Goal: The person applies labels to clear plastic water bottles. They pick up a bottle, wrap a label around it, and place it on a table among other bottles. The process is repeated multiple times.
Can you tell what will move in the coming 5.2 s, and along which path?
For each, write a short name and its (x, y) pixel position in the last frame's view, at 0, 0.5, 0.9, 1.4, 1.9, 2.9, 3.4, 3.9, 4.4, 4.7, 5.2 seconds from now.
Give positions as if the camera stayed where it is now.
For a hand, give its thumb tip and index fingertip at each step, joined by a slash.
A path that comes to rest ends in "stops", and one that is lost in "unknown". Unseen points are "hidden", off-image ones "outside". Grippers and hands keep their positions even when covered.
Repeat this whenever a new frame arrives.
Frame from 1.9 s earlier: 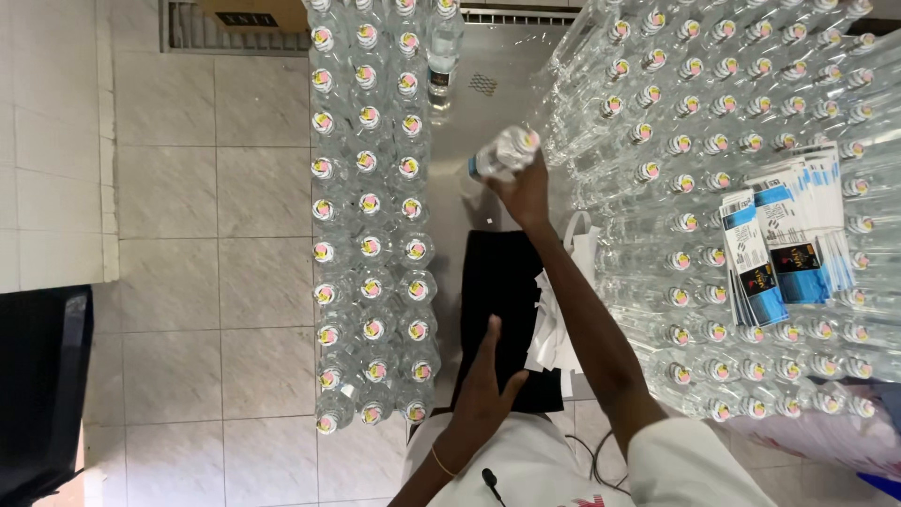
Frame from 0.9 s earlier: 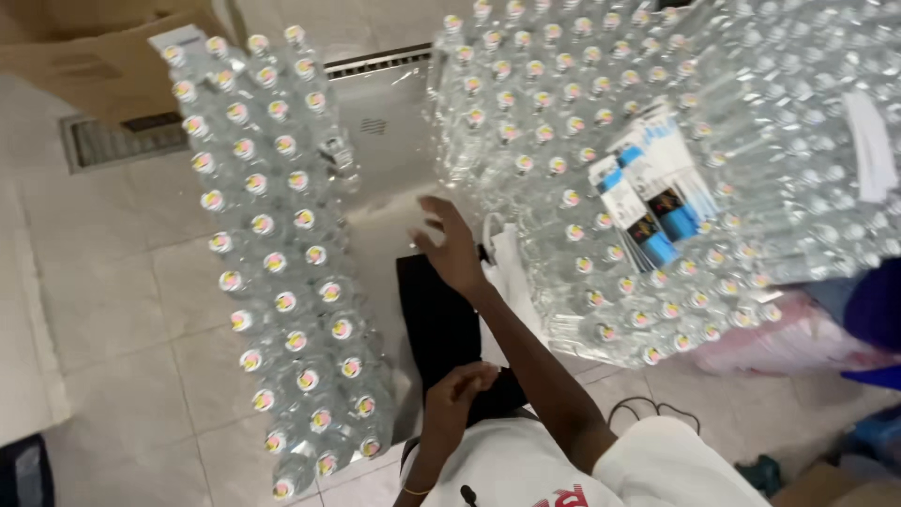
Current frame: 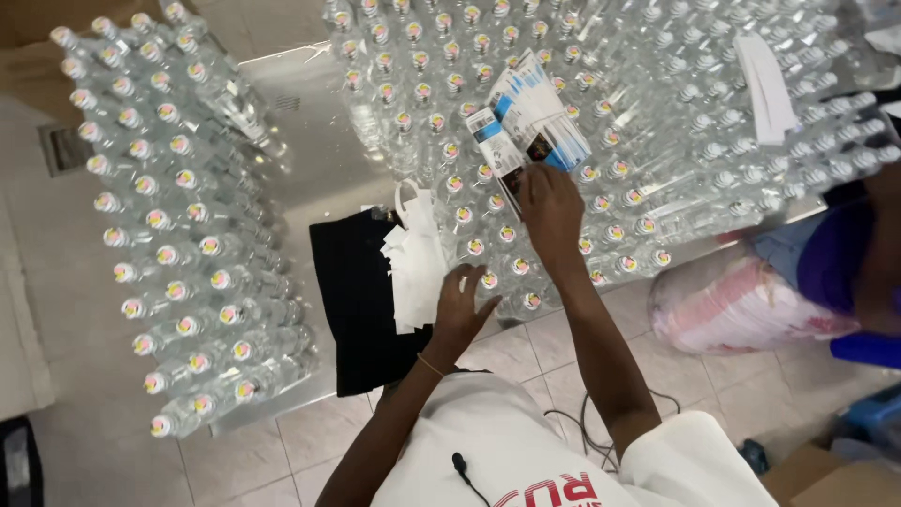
clear plastic water bottle: (472, 265) (398, 325) (383, 326) (375, 317) stops
blue, black and white label: (501, 158) (462, 273) (403, 312) (354, 316) (329, 345) (382, 356) (357, 306) (390, 321) (384, 333) (383, 332) (459, 318)
white label backing strip: hidden hidden hidden hidden hidden hidden (401, 318) (390, 362) (395, 322) (397, 303) (400, 278)
left hand: (496, 299)/(483, 265) (388, 297)/(355, 281) (374, 292)/(359, 278) (331, 312)/(337, 312) (310, 346)/(315, 339) (366, 331)/(363, 316) (339, 310)/(325, 288) (352, 334)/(339, 315) (397, 346)/(376, 302) (376, 321)/(396, 304) (361, 242)/(377, 245)
right hand: (525, 177)/(526, 173) (489, 287)/(487, 273) (423, 321)/(419, 307) (381, 333)/(381, 310) (323, 356)/(314, 332) (393, 320)/(397, 320) (430, 330)/(425, 321) (405, 309)/(406, 300) (385, 325)/(386, 319) (387, 329)/(385, 319) (498, 342)/(498, 339)

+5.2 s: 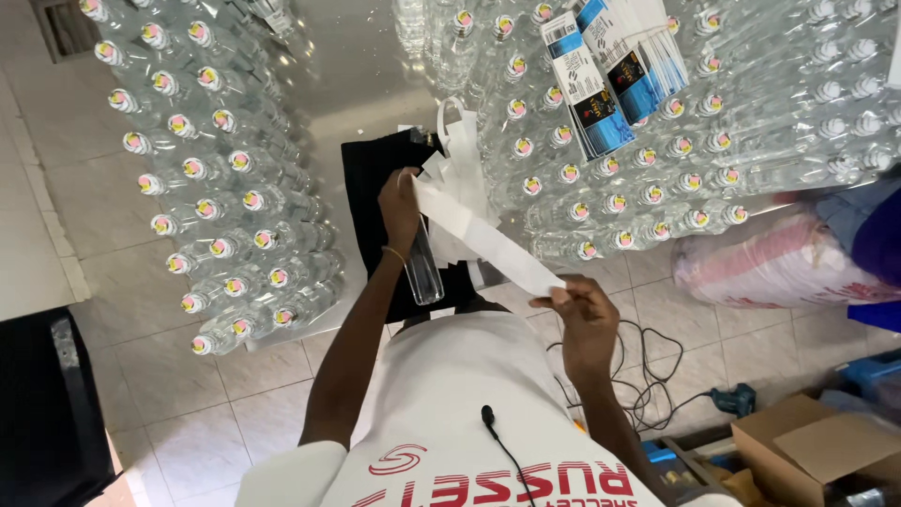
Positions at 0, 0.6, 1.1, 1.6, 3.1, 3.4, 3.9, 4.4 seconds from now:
blue, black and white label: (515, 263) (450, 257) (413, 264) (427, 269) (424, 286) (424, 285) (420, 282) (457, 288)
white label backing strip: (443, 211) (462, 199) hidden hidden hidden hidden hidden hidden
left hand: (404, 168)/(419, 172) (415, 228)/(441, 240) (398, 256)/(399, 253) (405, 267)/(407, 272) (410, 285)/(408, 289) (411, 284)/(409, 293) (412, 286)/(409, 287) (401, 265)/(379, 225)
right hand: (556, 292)/(556, 289) (467, 305)/(458, 296) (464, 301)/(458, 285) (448, 280)/(446, 272) (442, 277)/(446, 281) (442, 276)/(446, 280) (431, 275)/(438, 277) (458, 303)/(472, 252)

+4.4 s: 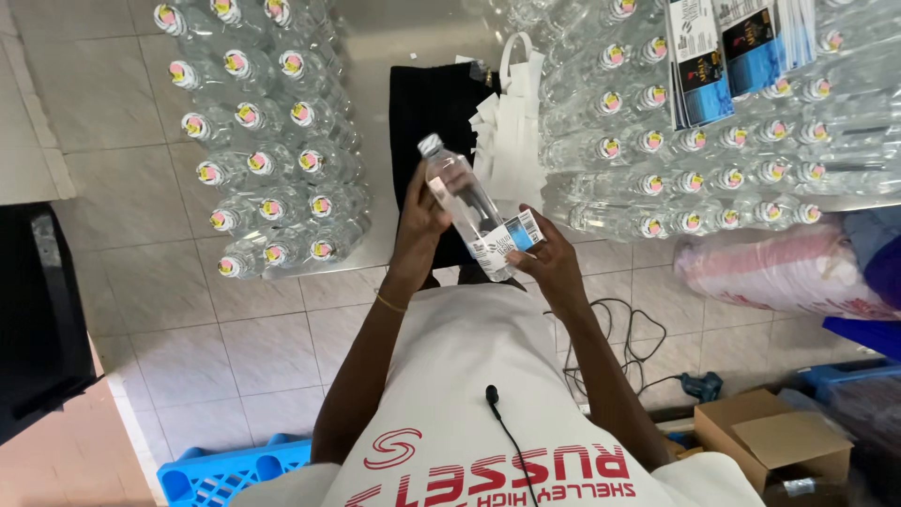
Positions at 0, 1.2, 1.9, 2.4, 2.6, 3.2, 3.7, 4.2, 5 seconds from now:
clear plastic water bottle: (466, 206) (562, 159) (467, 150) outside outside outside stops
blue, black and white label: (504, 242) (497, 186) (439, 184) (372, 13) outside outside stops
clear plastic water bottle: hidden hidden hidden hidden hidden hidden hidden (578, 160) (453, 191)
blue, black and white label: hidden (696, 37) (696, 37) (696, 37) (696, 37) (696, 37) (696, 37) (696, 37) (591, 114)
left hand: (455, 208)/(430, 160) (513, 249)/(502, 206) (457, 189)/(418, 152) (442, 210)/(403, 175) (442, 248)/(424, 219) (358, 163)/(350, 109) (580, 181)/(556, 89) (592, 174)/(567, 136) (461, 173)/(435, 168)
right hand: (504, 259)/(524, 207) (507, 203)/(528, 150) (444, 202)/(457, 159) (369, 31)/outside outside (370, 66)/(376, 23) (620, 162)/(559, 129) (682, 127)/(683, 104) (652, 175)/(667, 153)

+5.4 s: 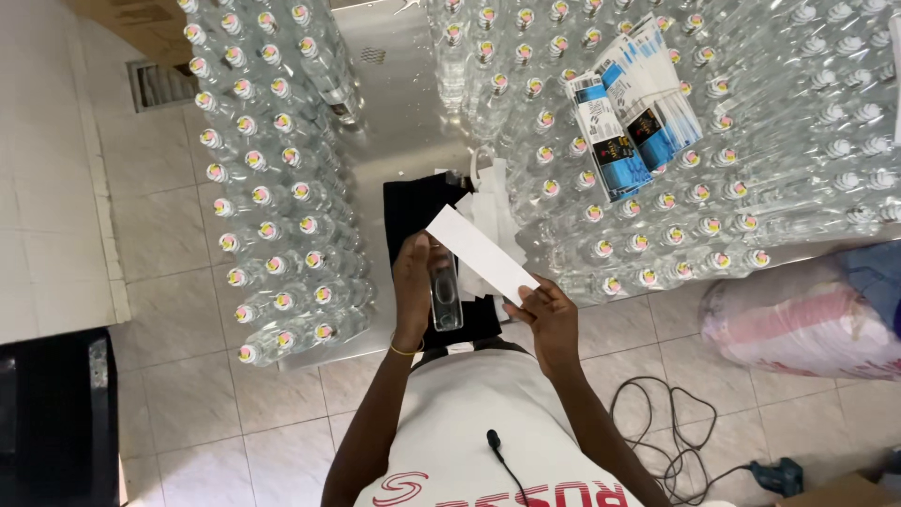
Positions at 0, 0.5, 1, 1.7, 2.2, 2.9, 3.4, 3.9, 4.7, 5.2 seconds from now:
blue, black and white label: (481, 255) (473, 281) (450, 304) (474, 292) (465, 279) (486, 279) (489, 281) (595, 297) (437, 297) (447, 304)
white label backing strip: hidden hidden hidden hidden hidden hidden hidden (484, 233) (513, 243) (513, 243)
left hand: (426, 242)/(430, 229) (445, 279)/(448, 269) (434, 296)/(433, 287) (462, 292)/(462, 281) (444, 261)/(448, 252) (477, 299)/(467, 261) (470, 270)/(485, 258) (451, 202)/(457, 201) (435, 295)/(437, 291) (436, 308)/(444, 306)
right hand: (523, 289)/(524, 275) (465, 300)/(477, 274) (441, 313)/(441, 290) (482, 284)/(482, 282) (526, 294)/(523, 285) (500, 272)/(491, 265) (492, 283)/(483, 272) (647, 318)/(642, 305) (497, 325)/(482, 319) (472, 320)/(472, 313)

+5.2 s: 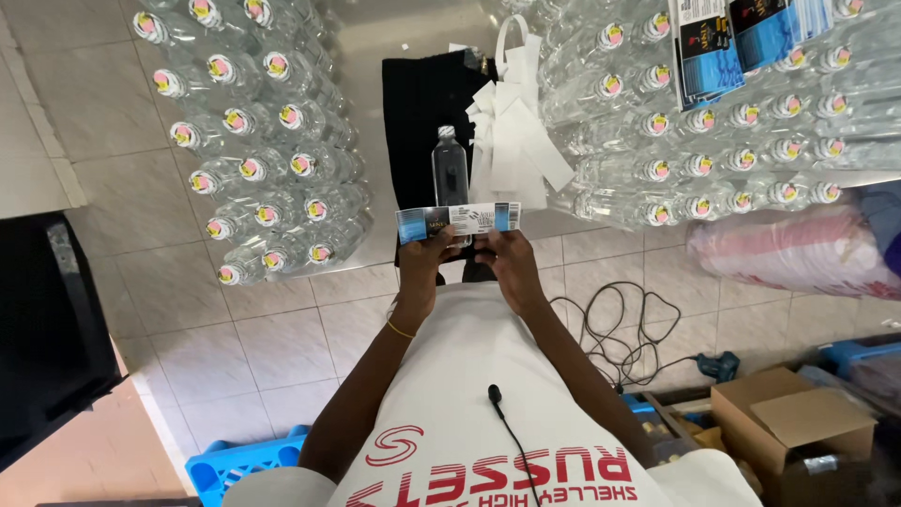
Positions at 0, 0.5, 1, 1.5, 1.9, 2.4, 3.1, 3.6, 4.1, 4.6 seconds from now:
clear plastic water bottle: (450, 180) (450, 180) (450, 180) (450, 180) (450, 180) (458, 177) (456, 204) (505, 184) (569, 181) (552, 231)
blue, black and white label: (459, 221) (453, 225) (452, 226) (453, 227) (453, 226) (462, 219) (495, 217) (499, 224) (499, 182) (487, 226)
left hand: (449, 227)/(457, 223) (442, 225)/(439, 234) (441, 225)/(433, 229) (441, 225)/(434, 230) (442, 225)/(436, 230) (448, 229)/(437, 224) (472, 193)/(449, 173) (500, 210)/(457, 154) (519, 242)/(504, 209) (501, 236)/(494, 208)
right hand: (487, 240)/(485, 230) (474, 226)/(477, 231) (474, 227)/(477, 226) (475, 228)/(477, 228) (471, 227)/(473, 229) (457, 230)/(492, 212) (481, 254)/(506, 213) (493, 238)/(511, 186) (505, 226)/(523, 163) (489, 260)/(511, 192)

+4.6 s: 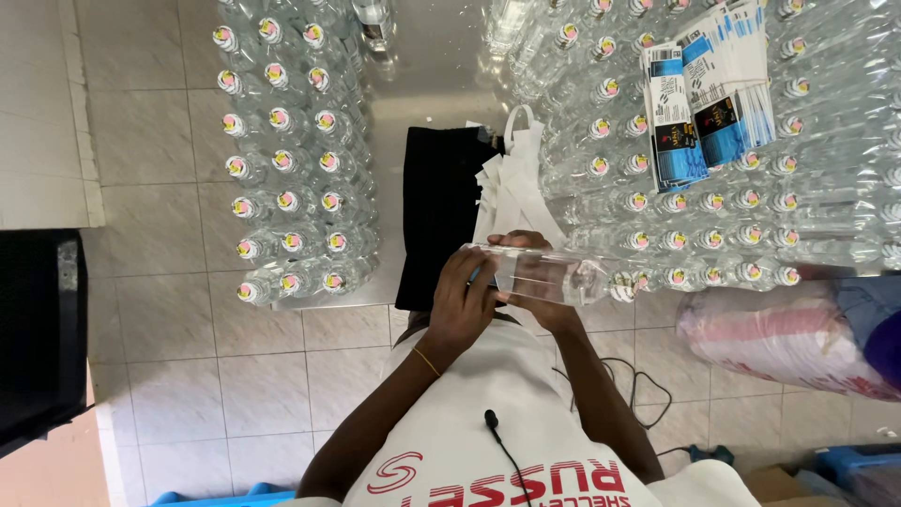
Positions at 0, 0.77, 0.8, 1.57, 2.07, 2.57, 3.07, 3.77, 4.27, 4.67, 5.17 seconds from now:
clear plastic water bottle: (546, 276) (386, 43) (386, 36) (371, 40) stops
blue, black and white label: (489, 272) (391, 68) (389, 62) (381, 63) stops
clear plastic water bottle: hidden hidden hidden hidden (558, 70) (541, 76) (466, 227) (458, 265) stops
blue, black and white label: (673, 115) (673, 115) (673, 115) (673, 115) (673, 115) (676, 107) (592, 182) (483, 243) (470, 259) (459, 274) (488, 272)
left hand: (501, 279)/(497, 253) (441, 292)/(423, 260) (441, 291)/(425, 260) (506, 226)/(497, 179) (556, 152)/(546, 107) (552, 83)/(522, 49) (458, 204)/(438, 197) (435, 219)/(446, 216) (453, 255)/(457, 248) (445, 258)/(448, 251) (464, 265)/(462, 251)
right hand: (488, 299)/(513, 241) (377, 68)/(392, 32) (374, 63)/(393, 27) (543, 155)/(536, 111) (663, 179)/(676, 150) (665, 168)/(668, 150) (620, 225)/(623, 209) (520, 266)/(515, 254) (458, 270)/(469, 242) (451, 280)/(456, 257) (471, 275)/(482, 250)

